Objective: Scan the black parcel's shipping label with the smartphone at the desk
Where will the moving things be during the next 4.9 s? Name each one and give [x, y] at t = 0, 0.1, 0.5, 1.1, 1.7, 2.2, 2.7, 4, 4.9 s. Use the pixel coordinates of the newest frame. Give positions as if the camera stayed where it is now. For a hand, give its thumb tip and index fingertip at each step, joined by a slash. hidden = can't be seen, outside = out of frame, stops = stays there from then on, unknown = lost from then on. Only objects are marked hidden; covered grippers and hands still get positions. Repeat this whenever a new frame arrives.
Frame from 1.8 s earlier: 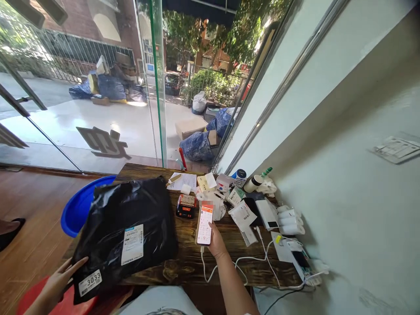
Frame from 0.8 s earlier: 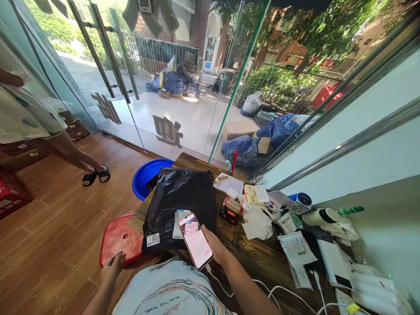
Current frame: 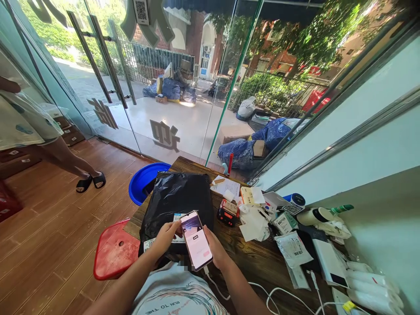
smartphone: [196, 240] [200, 238] [210, 241] [218, 237] [227, 239] [229, 243] [227, 243] stops
left hand: [180, 220]/[183, 231] [187, 217]/[187, 230] [198, 218]/[200, 230] [213, 241]/[215, 226] [220, 268]/[218, 222] [218, 265]/[222, 227] [224, 257]/[223, 225] [214, 263]/[220, 223] [214, 260]/[221, 226]
right hand: [204, 225]/[193, 228] [208, 225]/[197, 226] [222, 230]/[209, 227] [233, 229]/[217, 223] [237, 242]/[227, 228] [232, 264]/[231, 233] [231, 263]/[228, 233] [240, 245]/[230, 242] [241, 240]/[231, 234]

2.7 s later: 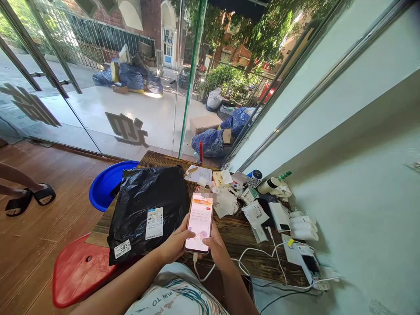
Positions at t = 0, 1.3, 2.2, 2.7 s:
left hand: [196, 236]/[195, 209] [187, 244]/[193, 208] [187, 242]/[194, 210] [187, 240]/[191, 210]
right hand: [203, 239]/[200, 214] [209, 221]/[201, 221] [211, 218]/[203, 215] [206, 213]/[202, 212]

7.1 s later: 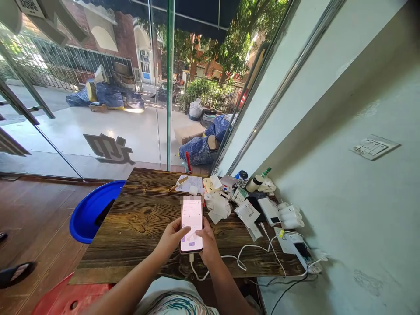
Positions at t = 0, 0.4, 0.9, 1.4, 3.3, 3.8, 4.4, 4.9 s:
smartphone: [192, 225] [193, 226] [192, 226] [189, 232] [198, 238] [217, 225] [212, 231] [217, 230]
left hand: [191, 228]/[191, 222] [188, 230]/[191, 224] [186, 227]/[190, 219] [181, 209]/[185, 214] unknown
right hand: [196, 232]/[196, 215] [201, 228]/[198, 216] [196, 245]/[196, 217] [202, 228]/[193, 223] [193, 249]/[203, 234] [213, 236]/[223, 225] [231, 229]/[234, 226] [245, 222]/[239, 222]

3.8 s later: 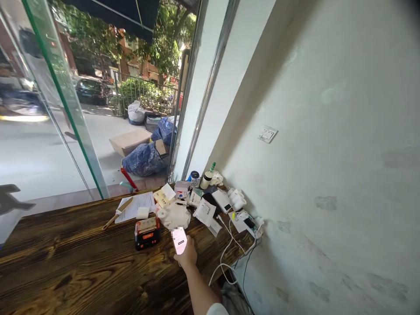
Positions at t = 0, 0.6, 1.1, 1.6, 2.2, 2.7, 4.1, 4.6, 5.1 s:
smartphone: [180, 241] [179, 247] [184, 243] [180, 243] [179, 265] [164, 280] [170, 275] [170, 261] [174, 259]
small white parcel: [205, 212] [205, 212] [207, 217] [156, 277] [135, 314] [135, 314] [135, 314] [137, 310] [139, 314]
right hand: [177, 258]/[186, 237] [194, 237]/[196, 232] [204, 225]/[200, 226] [175, 258]/[182, 247] [178, 281]/[183, 252] [162, 313]/[168, 261] [176, 292]/[166, 261] [172, 290]/[177, 251] [174, 271]/[180, 252]

